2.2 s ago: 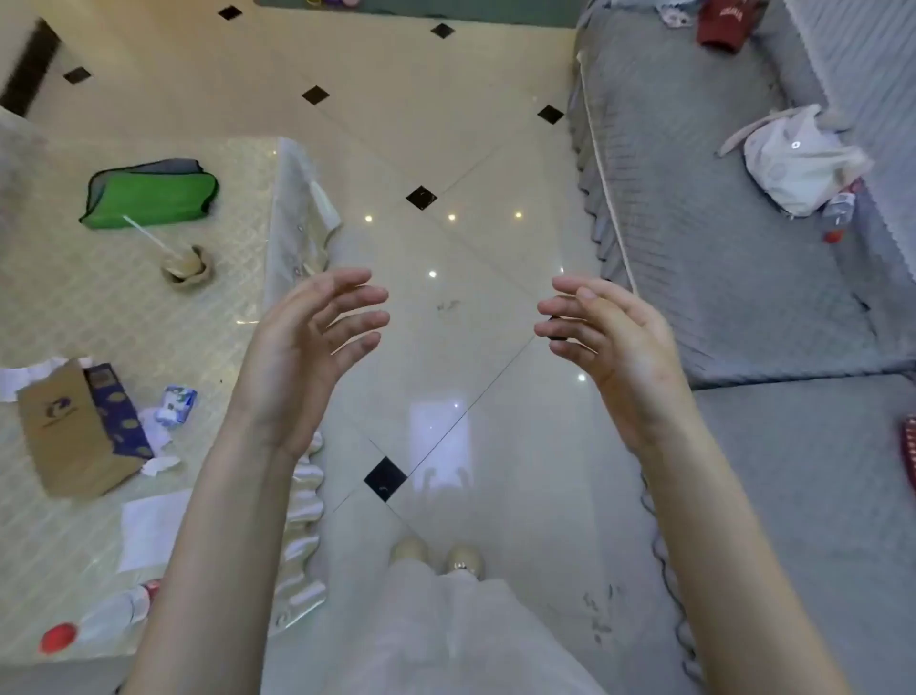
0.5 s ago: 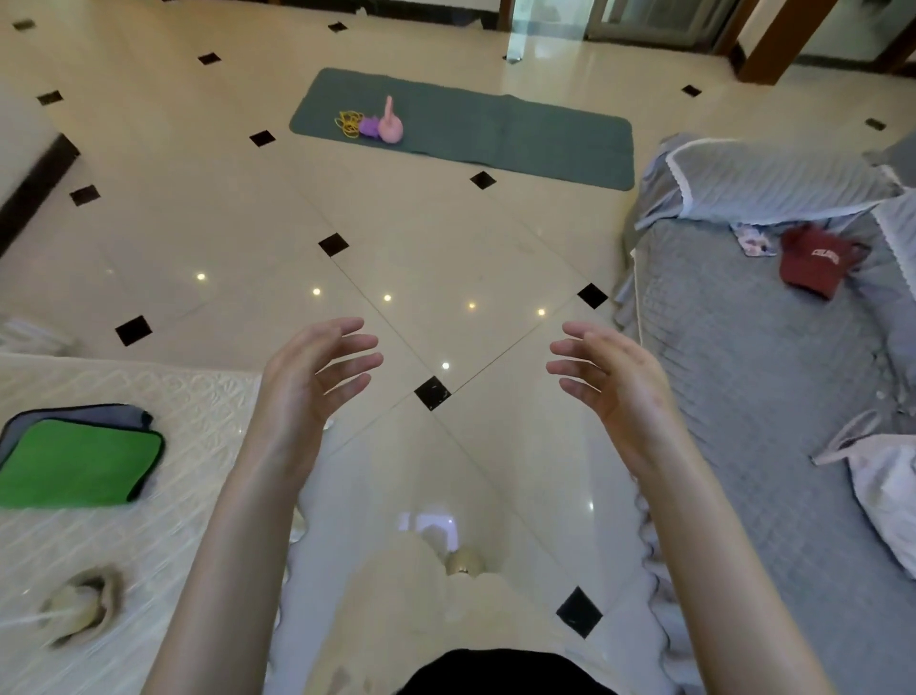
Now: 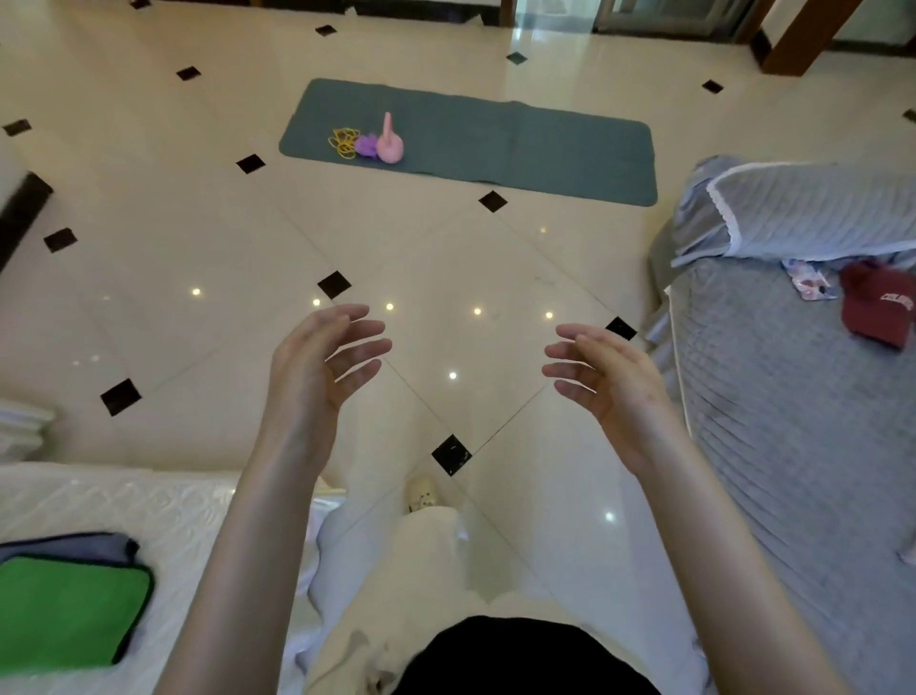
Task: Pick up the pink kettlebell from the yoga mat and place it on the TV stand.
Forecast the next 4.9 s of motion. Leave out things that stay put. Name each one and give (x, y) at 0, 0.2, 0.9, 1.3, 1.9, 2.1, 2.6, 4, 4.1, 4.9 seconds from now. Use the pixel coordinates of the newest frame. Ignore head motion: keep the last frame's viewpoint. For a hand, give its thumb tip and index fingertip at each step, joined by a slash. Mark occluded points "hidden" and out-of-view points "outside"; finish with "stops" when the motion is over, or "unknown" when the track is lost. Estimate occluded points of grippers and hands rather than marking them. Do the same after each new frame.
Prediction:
left hand: (344, 314)/(369, 308) (327, 205)/(356, 203) (333, 26)/(354, 26) outside outside outside outside (367, 59)/(365, 55) (371, 74)/(371, 78) (395, 133)/(392, 137)
right hand: (574, 337)/(553, 330) (532, 234)/(513, 225) (484, 30)/(468, 25) outside outside outside outside (393, 54)/(391, 56) (395, 71)/(392, 73) (393, 129)/(384, 125)

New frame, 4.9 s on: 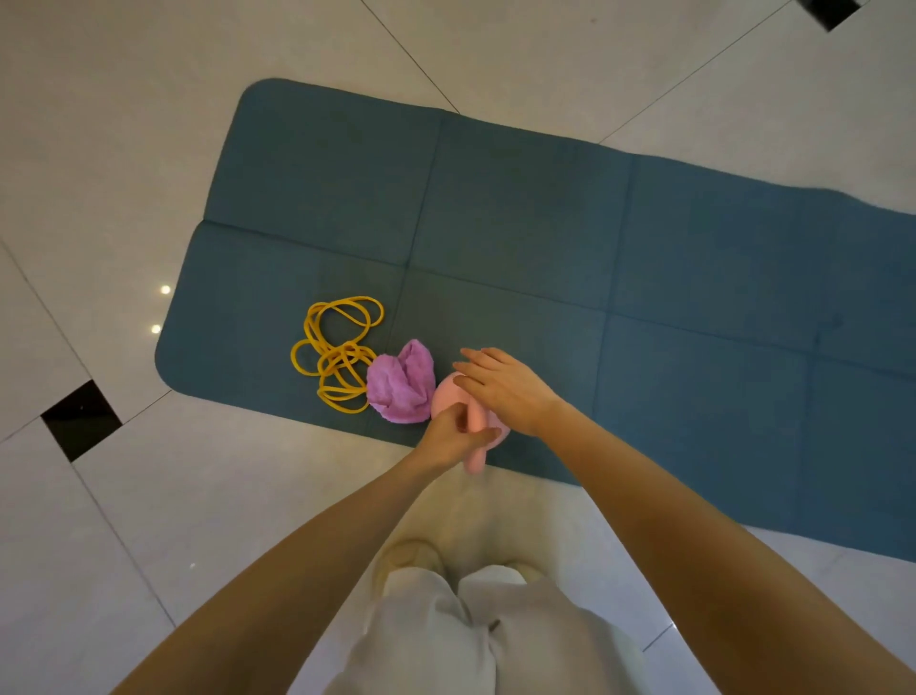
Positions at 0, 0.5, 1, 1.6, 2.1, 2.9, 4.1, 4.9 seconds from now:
pink kettlebell: (469, 411) (474, 415) (514, 423) hidden hidden hidden hidden hidden
left hand: (497, 430)/(483, 414) (472, 439)/(470, 429) (505, 446)/(502, 421) unknown
right hand: (488, 399)/(460, 375) (539, 451)/(516, 431) (581, 428)/(555, 403) unknown

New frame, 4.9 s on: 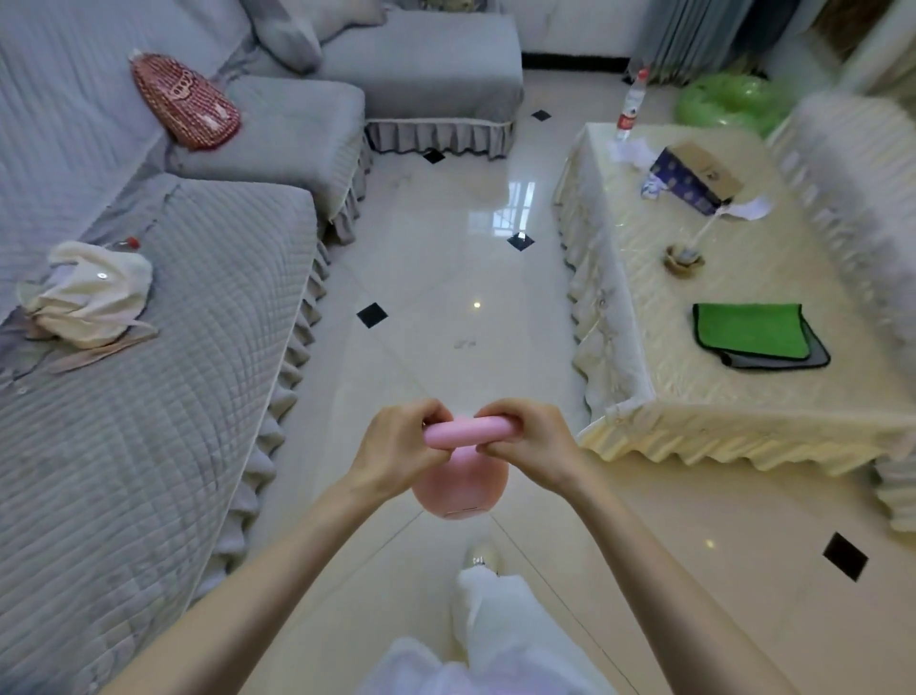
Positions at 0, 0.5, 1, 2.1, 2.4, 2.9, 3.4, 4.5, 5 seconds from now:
pink kettlebell: (462, 466) (485, 273) (477, 146) outside outside outside outside outside outside
left hand: (447, 445)/(453, 432) (475, 253)/(475, 251) (473, 126)/(471, 131) outside outside outside outside outside outside
right hand: (484, 450)/(473, 424) (501, 261)/(496, 243) (489, 140)/(486, 130) outside outside outside outside outside outside

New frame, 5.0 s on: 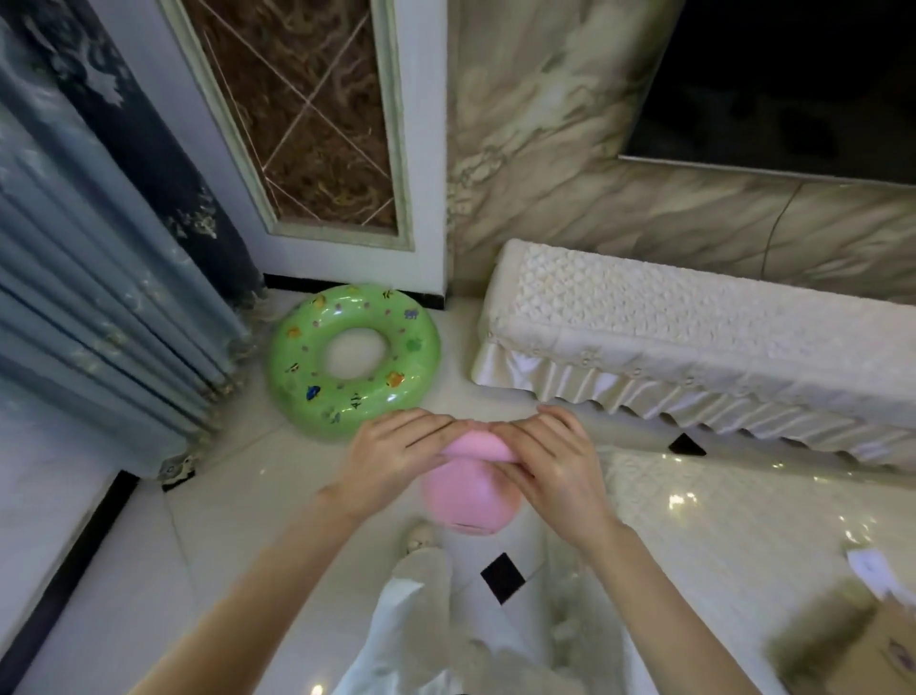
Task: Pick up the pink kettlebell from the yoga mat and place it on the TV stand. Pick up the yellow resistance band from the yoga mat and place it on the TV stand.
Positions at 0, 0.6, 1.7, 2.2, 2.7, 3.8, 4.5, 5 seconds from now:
pink kettlebell: (471, 483) (473, 329) (580, 227) (574, 227) (550, 248) stops
left hand: (458, 439)/(464, 418) (472, 271)/(483, 252) (594, 172)/(604, 159) (583, 178)/(598, 173) (550, 221)/(557, 212) (546, 204)/(547, 200) (606, 66)/(625, 69) (664, 114)/(674, 119)
right hand: (498, 439)/(498, 422) (502, 293)/(504, 266) (608, 187)/(610, 181) (601, 205)/(599, 196) (575, 217)/(571, 215) (573, 214)/(573, 213) (723, 120)/(715, 120) (728, 200)/(731, 192)

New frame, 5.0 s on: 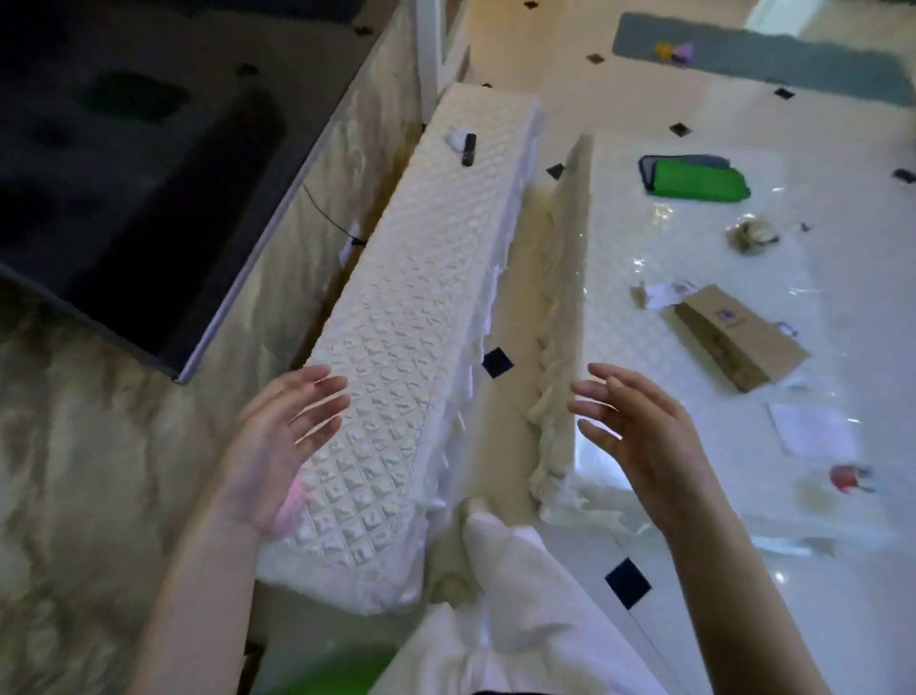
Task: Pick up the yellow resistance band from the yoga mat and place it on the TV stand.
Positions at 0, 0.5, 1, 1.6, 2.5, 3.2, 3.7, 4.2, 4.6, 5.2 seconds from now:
left hand: (316, 384)/(332, 369) (751, 388)/(761, 388) outside outside outside outside outside outside outside outside
right hand: (603, 381)/(585, 369) outside outside outside outside outside outside outside outside outside

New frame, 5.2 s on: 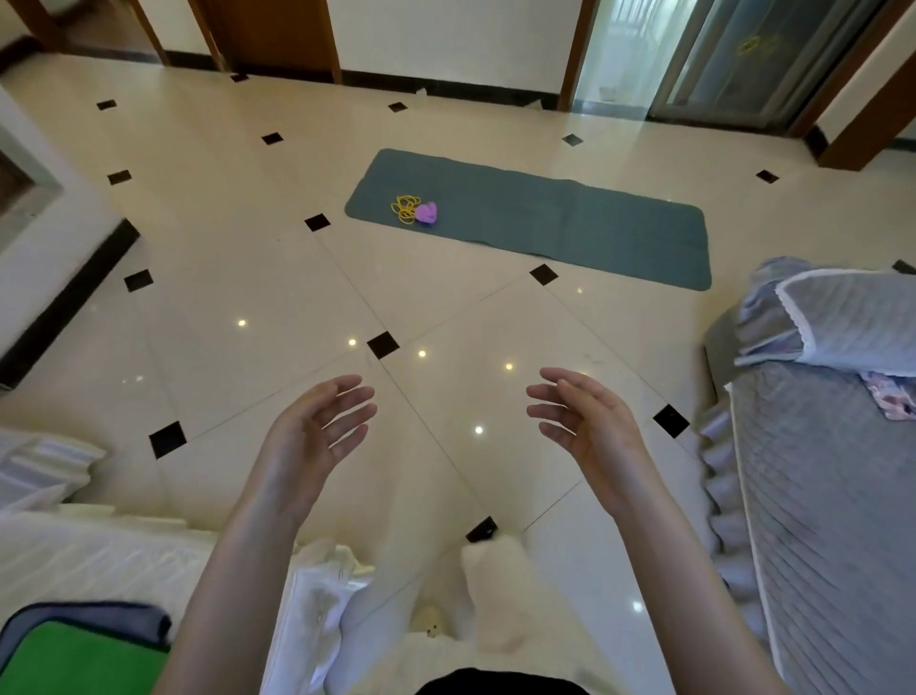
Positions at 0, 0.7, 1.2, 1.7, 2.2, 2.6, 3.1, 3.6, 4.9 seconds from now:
left hand: (338, 386)/(365, 378) (410, 146)/(425, 142) (379, 56)/(390, 55) (358, 18)/(368, 16) outside outside (382, 78)/(385, 73) (391, 173)/(390, 172) (402, 225)/(400, 216)
right hand: (556, 384)/(536, 373) (550, 141)/(537, 137) (478, 56)/(468, 54) (448, 16)/(439, 15) outside outside (414, 73)/(411, 72) (410, 169)/(410, 169) (410, 217)/(409, 202)

